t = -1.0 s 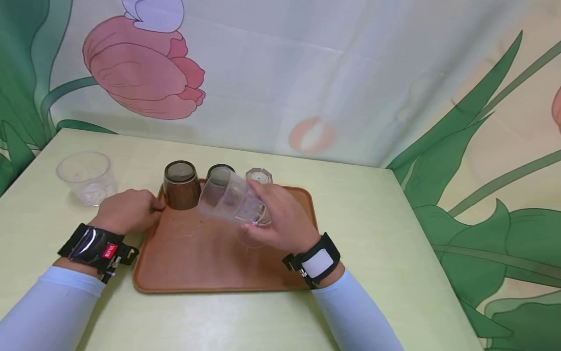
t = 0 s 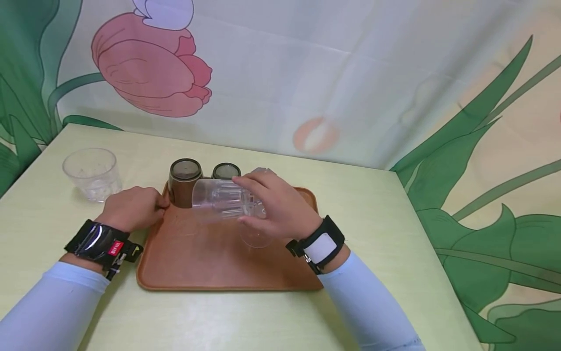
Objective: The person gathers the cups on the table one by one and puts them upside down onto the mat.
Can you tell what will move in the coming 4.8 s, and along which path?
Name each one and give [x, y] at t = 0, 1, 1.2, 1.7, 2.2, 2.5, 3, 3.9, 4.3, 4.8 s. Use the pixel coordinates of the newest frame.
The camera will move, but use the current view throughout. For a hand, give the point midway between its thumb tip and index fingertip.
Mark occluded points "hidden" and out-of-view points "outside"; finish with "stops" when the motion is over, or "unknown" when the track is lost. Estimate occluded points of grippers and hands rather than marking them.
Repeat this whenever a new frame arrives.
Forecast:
clear faceted cup: [224, 200] [220, 211] [220, 214] stops
left hand: [173, 211] [170, 211] [170, 211] [168, 211] [168, 211] [169, 211] [171, 210] [176, 206] [179, 193] [215, 173]
right hand: [235, 197] [222, 200] [220, 203] [217, 206] [215, 208] [216, 208] [230, 198] [256, 186] [258, 184] [262, 182]

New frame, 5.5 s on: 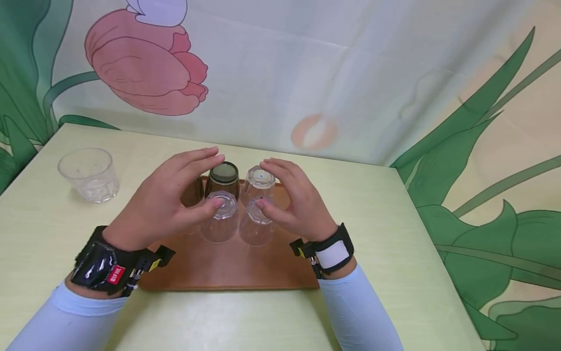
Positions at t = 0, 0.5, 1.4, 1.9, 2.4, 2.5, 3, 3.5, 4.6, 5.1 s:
wide clear faceted cup: [89, 175] [89, 175] [89, 175] [89, 175] [89, 175] [89, 175] [94, 175] [95, 174] [103, 175] [119, 171]
left hand: [222, 181] [212, 171] [174, 157] [147, 154] [129, 154] [128, 154] [128, 159] [129, 161] [125, 159] [133, 154]
right hand: [256, 183] [255, 184] [247, 190] [246, 192] stops

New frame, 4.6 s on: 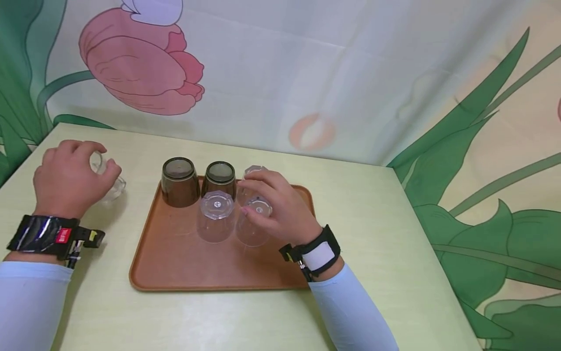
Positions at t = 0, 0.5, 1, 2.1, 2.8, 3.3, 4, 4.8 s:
wide clear faceted cup: [97, 175] [114, 171] [127, 171] [170, 181] [202, 193] [212, 199] [215, 201] [216, 196]
left hand: [120, 159] [128, 153] [134, 154] [173, 164] [196, 174] [206, 180] [207, 183] [176, 164]
right hand: [239, 195] [239, 194] [240, 194] [238, 195] [231, 201] [226, 204] [228, 205] [231, 199]

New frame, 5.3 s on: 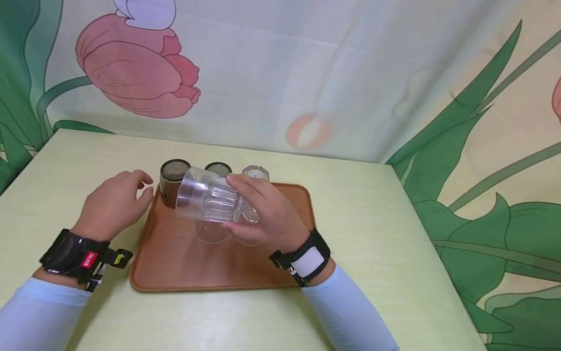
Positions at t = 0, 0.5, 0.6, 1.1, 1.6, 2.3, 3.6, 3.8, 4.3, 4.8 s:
wide clear faceted cup: [209, 197] [208, 198] [208, 198] [204, 203] [182, 209] [174, 214] stops
left hand: [161, 186] [166, 202] stops
right hand: [226, 200] [225, 200] [225, 200] [219, 205] [198, 205] [177, 202] [168, 207] [167, 207] [175, 208] [204, 197]

